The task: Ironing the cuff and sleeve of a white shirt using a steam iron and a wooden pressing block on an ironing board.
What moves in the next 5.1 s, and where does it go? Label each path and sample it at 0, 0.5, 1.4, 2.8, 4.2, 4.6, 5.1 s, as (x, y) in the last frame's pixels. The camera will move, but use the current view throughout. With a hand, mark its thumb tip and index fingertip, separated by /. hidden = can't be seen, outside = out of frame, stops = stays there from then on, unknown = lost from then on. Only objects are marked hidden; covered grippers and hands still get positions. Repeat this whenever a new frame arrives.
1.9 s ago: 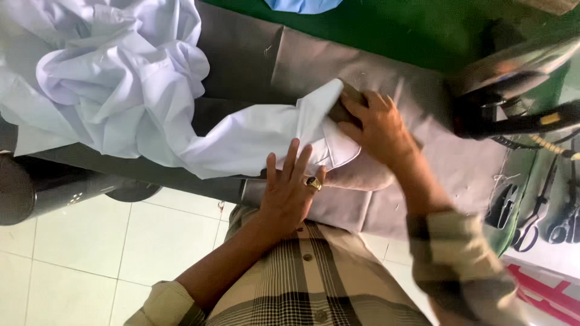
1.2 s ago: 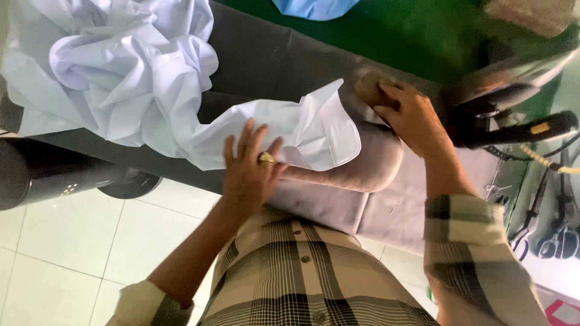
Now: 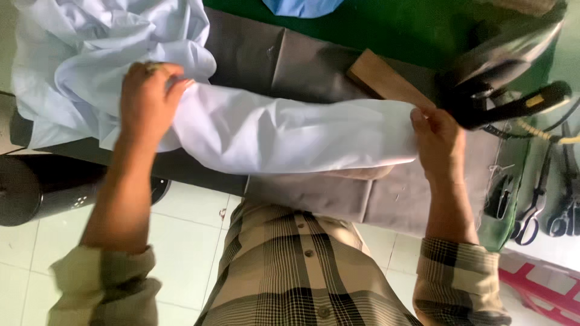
white shirt: (190, 109) (188, 99) (174, 109) (197, 96) (181, 87) (173, 92) (159, 93)
left hand: (191, 81)/(182, 74) (225, 137)/(216, 133) (205, 171)/(195, 175) (250, 102)/(254, 83) (238, 122)/(240, 110) (246, 109)/(245, 106) (160, 152)/(172, 141)
right hand: (416, 115)/(413, 113) (404, 150)/(407, 153) (482, 177)/(479, 186) (416, 166)/(431, 156) (394, 160)/(401, 151) (392, 161)/(399, 153) (366, 171)/(367, 162)

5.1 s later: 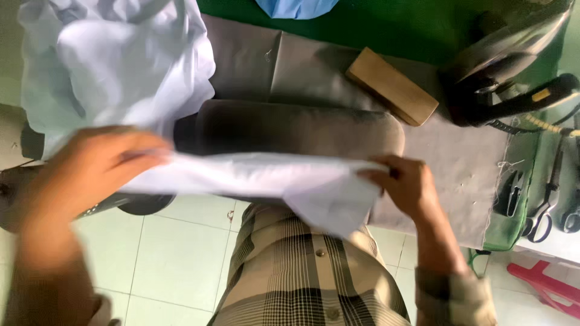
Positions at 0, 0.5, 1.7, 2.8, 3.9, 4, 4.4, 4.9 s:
white shirt: (154, 104) (161, 110) (174, 108) (136, 108) (156, 113) (143, 119) (180, 117) (175, 108)
left hand: (158, 162)/(169, 150) (215, 92)/(217, 85) (317, 135)/(310, 115) (197, 111)/(197, 115) (134, 118)/(137, 114) (100, 139)/(93, 133) (185, 95)/(178, 97) (304, 142)/(309, 140)
right hand: (365, 172)/(367, 162) (373, 136)/(386, 124) (346, 153)/(342, 148) (391, 139)/(395, 135) (403, 124)/(404, 119) (374, 155)/(373, 155) (354, 142)/(374, 137) (353, 134)/(375, 127)

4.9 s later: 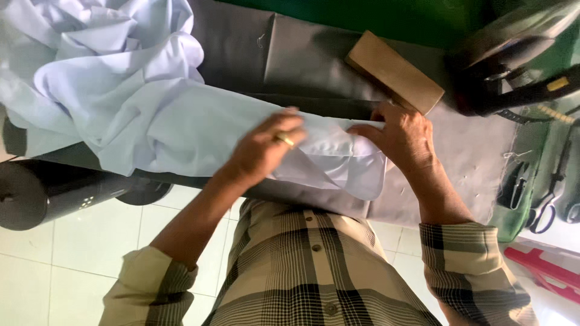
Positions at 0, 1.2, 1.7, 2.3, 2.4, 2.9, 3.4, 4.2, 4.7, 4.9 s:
white shirt: (159, 104) (171, 105) (169, 104) (165, 101) (163, 102) (159, 108) (155, 109) (119, 98) (143, 96) (146, 94)
left hand: (300, 138)/(305, 135) (337, 123)/(335, 118) (305, 133)/(297, 111) (287, 143)/(296, 116) (289, 138)/(297, 110) (284, 140)/(286, 106) (282, 136)/(282, 107) (211, 112)/(201, 103) (250, 136)/(254, 112) (197, 134)/(190, 124)
right hand: (352, 128)/(376, 120) (355, 153)/(356, 142) (353, 166)/(358, 133) (353, 167)/(358, 132) (352, 168)/(358, 134) (353, 167)/(359, 143) (344, 169)/(354, 146) (344, 145)/(350, 122) (345, 144)/(352, 117) (344, 143)/(352, 129)

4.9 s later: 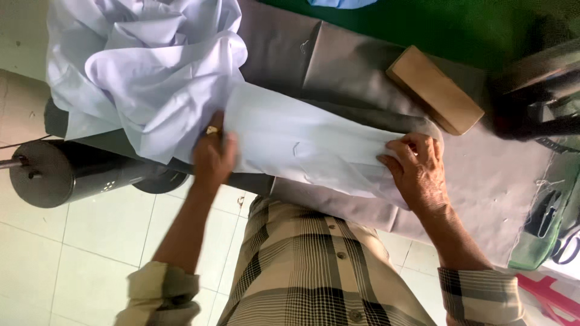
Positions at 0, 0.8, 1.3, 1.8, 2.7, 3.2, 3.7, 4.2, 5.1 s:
white shirt: (195, 91) (204, 87) (204, 91) (201, 91) (216, 90) (218, 88) (219, 88) (219, 86) (216, 93)
left hand: (235, 133)/(231, 122) (344, 143)/(343, 126) (308, 123)/(305, 106) (290, 103)/(288, 89) (371, 159)/(370, 157) (373, 193)/(391, 165) (371, 195)/(388, 162) (374, 195)/(384, 164) (321, 121)/(325, 115)
right hand: (380, 155)/(390, 142) (378, 157)/(395, 138) (378, 157)/(397, 139) (377, 157)/(396, 139) (391, 155)/(399, 142) (404, 159)/(405, 146) (412, 171)/(417, 188) (393, 156)/(394, 145) (388, 161)/(394, 141)

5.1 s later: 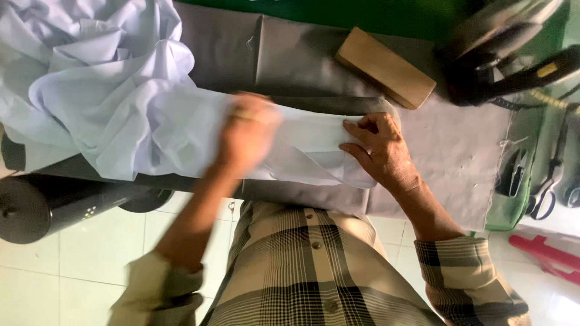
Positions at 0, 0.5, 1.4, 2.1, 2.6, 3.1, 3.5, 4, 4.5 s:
white shirt: (154, 104) (179, 96) (171, 105) (143, 112) (125, 109) (133, 104) (136, 105) (134, 109) (144, 104)
steam iron: (500, 59) (500, 59) (447, 145) (359, 139) (322, 130) (313, 127) (326, 131) (350, 134) (374, 132)
left hand: (271, 116)/(273, 109) (339, 148)/(330, 148) (338, 150)/(346, 136) (251, 126)/(233, 97) (222, 117)/(213, 93) (258, 130)/(245, 102) (269, 136)/(254, 105) stops
right hand: (344, 144)/(347, 124) (354, 141)/(352, 131) (447, 145)/(461, 131) (339, 156)/(372, 146) (303, 145)/(331, 129) (285, 139)/(317, 125) (313, 136)/(337, 129) (332, 128)/(356, 119) (361, 124)/(391, 118)

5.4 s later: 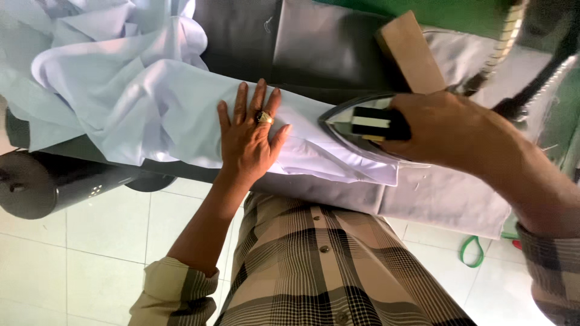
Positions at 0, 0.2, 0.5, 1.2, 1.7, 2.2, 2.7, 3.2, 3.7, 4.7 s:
white shirt: (159, 86) (158, 85) (155, 87) (158, 88) (161, 70) (154, 66) stops
wooden pressing block: (414, 59) (414, 59) (414, 59) (414, 59) (414, 59) (425, 74) (285, 107) (249, 103) (251, 108) (355, 128)
steam iron: (385, 129) (355, 123) (332, 117) (377, 126) (414, 127) (421, 126) (407, 124) (372, 121) (415, 139) (460, 160)
left hand: (290, 127)/(276, 92) (286, 127)/(269, 89) (257, 122)/(237, 85) (245, 116)/(227, 83) (247, 110)/(231, 76) (400, 88)/(451, 72) (283, 137)/(288, 97) (261, 128)/(254, 91) (257, 131)/(258, 99) (354, 154)/(374, 128)
right hand: (381, 143)/(403, 136) (348, 137)/(365, 123) (303, 124)/(337, 112) (363, 127)/(393, 123) (400, 122)/(423, 121) (415, 130)/(426, 121) (390, 145)/(409, 132) (347, 146)/(372, 126) (404, 128)/(427, 123) (462, 132)/(478, 140)

